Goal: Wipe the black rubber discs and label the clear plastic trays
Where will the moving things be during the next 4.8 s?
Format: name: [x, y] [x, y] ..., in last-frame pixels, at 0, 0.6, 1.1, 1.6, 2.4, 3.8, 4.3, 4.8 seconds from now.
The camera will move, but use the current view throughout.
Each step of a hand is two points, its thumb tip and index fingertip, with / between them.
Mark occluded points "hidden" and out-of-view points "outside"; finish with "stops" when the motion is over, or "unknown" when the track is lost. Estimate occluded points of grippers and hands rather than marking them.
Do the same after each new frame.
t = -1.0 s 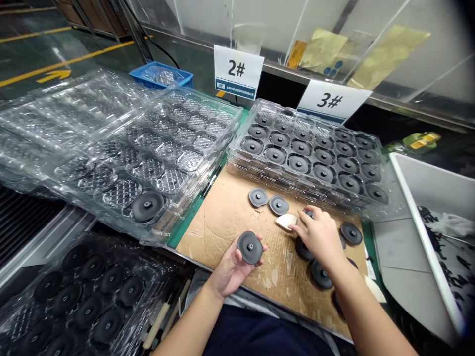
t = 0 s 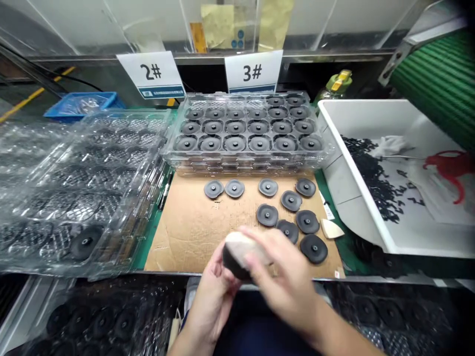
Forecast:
black rubber disc: [236, 261] [239, 280] hidden hidden [216, 263] hidden [222, 303] [222, 323]
white wedge sponge: [243, 247] [232, 247] [217, 276] [197, 316] [256, 267] [215, 319] [260, 254] [183, 305]
left hand: [227, 269]/[230, 237] [251, 293]/[244, 245] unknown
right hand: [258, 262]/[247, 236] [258, 287]/[239, 262] [255, 318]/[225, 317] [217, 315]/[199, 297] [261, 268]/[251, 256] [238, 315]/[211, 316] [267, 262]/[255, 245] [225, 290]/[200, 283]

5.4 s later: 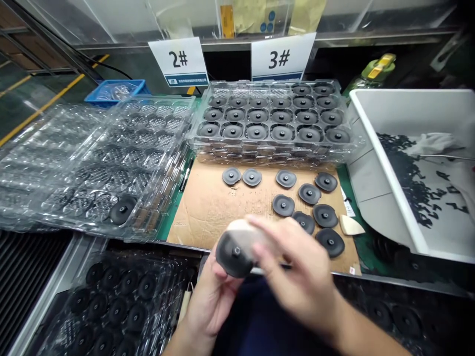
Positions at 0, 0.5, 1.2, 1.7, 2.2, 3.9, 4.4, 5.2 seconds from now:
black rubber disc: [237, 252] [231, 261] [218, 259] [245, 260] [248, 276] [78, 199] [86, 201] [98, 205]
white wedge sponge: [246, 236] [240, 277] [243, 221] stops
black rubber disc: [232, 177] [232, 177] [232, 177] [232, 177] [232, 177] [232, 177] [232, 177] [251, 246]
left hand: [216, 260]/[227, 232] [218, 267]/[233, 236] [190, 257]/[220, 233] [255, 283]/[214, 233] [265, 306]/[223, 231] [82, 191]/[83, 198] [144, 187]/[143, 174] [253, 261]/[238, 230]
right hand: [259, 251]/[247, 226] [254, 279]/[232, 265] [250, 224]/[242, 215] [274, 250]/[267, 245] [266, 285]/[254, 273] unknown

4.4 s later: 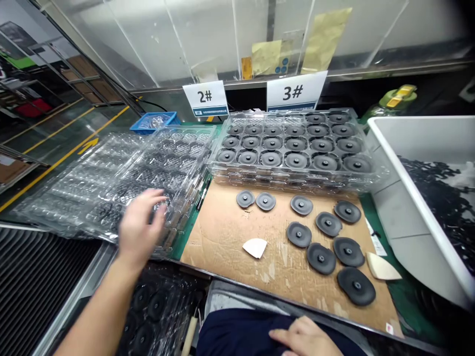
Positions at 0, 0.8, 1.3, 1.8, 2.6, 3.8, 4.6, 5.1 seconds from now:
white wedge sponge: [255, 248] [255, 248] [255, 248] [250, 240] [240, 267] [248, 273] [259, 263] [246, 288]
black rubber disc: [246, 199] [264, 278] [246, 300] [217, 268] [248, 289] hidden [236, 266] [241, 275]
left hand: [168, 209]/[169, 197] [265, 296]/[250, 261] [230, 279]/[261, 280] [203, 271]/[214, 250] [245, 282]/[249, 260] unknown

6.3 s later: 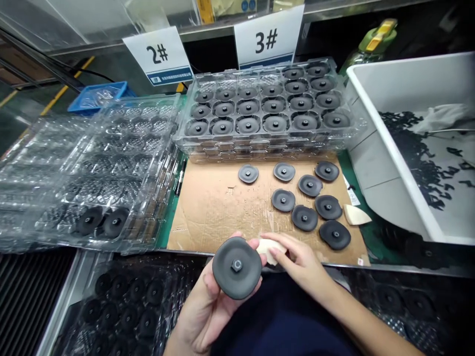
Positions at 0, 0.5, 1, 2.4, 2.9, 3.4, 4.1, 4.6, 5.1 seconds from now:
white wedge sponge: [270, 249] [246, 254] [218, 257] [210, 266] [263, 232] [190, 290] [206, 263] [254, 263] [204, 278]
black rubber disc: [237, 267] [242, 279] [237, 279] [236, 287] [230, 289] [231, 303] [227, 250] [230, 265] [226, 299]
left hand: [209, 274]/[236, 239] [224, 275]/[241, 243] [206, 296]/[230, 240] [219, 291]/[234, 243] [204, 302]/[236, 254] [213, 280]/[229, 253] [212, 272]/[219, 235] [214, 280]/[222, 239] [225, 276]/[234, 252]
right hand: [277, 244]/[266, 233] [260, 268]/[232, 265] [252, 261]/[224, 260] [249, 269]/[215, 278] [268, 239]/[253, 223] [230, 295]/[195, 301] [235, 295]/[207, 268] [259, 274]/[237, 260] [224, 286]/[197, 292]

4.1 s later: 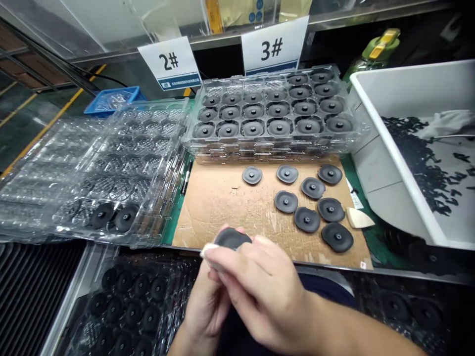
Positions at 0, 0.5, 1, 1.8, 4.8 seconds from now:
white wedge sponge: [212, 255] [256, 259] [209, 270] [245, 220] [245, 220]
black rubber disc: [232, 244] [234, 258] [229, 289] [229, 259] hidden
left hand: [217, 263]/[224, 231] [219, 271]/[227, 234] [229, 268]/[238, 247] [240, 280]/[196, 238] unknown
right hand: [239, 281]/[214, 256] [262, 266]/[241, 253] [229, 273]/[204, 278] [270, 239]/[268, 252] outside

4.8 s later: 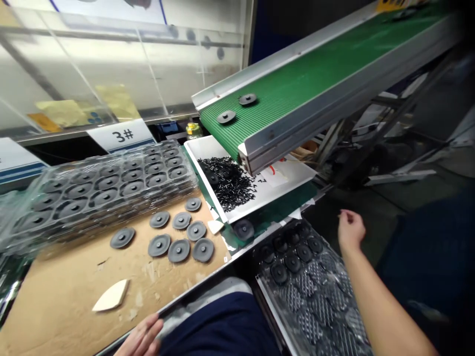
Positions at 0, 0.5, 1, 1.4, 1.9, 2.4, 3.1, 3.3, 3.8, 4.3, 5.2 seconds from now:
white wedge sponge: [112, 296] [112, 296] [112, 296] [112, 296] [108, 303] [93, 319] outside outside [26, 331] outside [115, 295]
black rubber disc: [226, 117] [234, 120] [214, 155] [122, 336] outside [81, 347] [108, 333] [93, 331] outside outside outside
right hand: [341, 211]/[342, 210] [218, 103]/[225, 108] [151, 174]/[135, 136] outside/[35, 314] [109, 312]/[97, 299] [94, 319]/[85, 318] outside outside [11, 349]/outside outside [115, 301]/[112, 287]

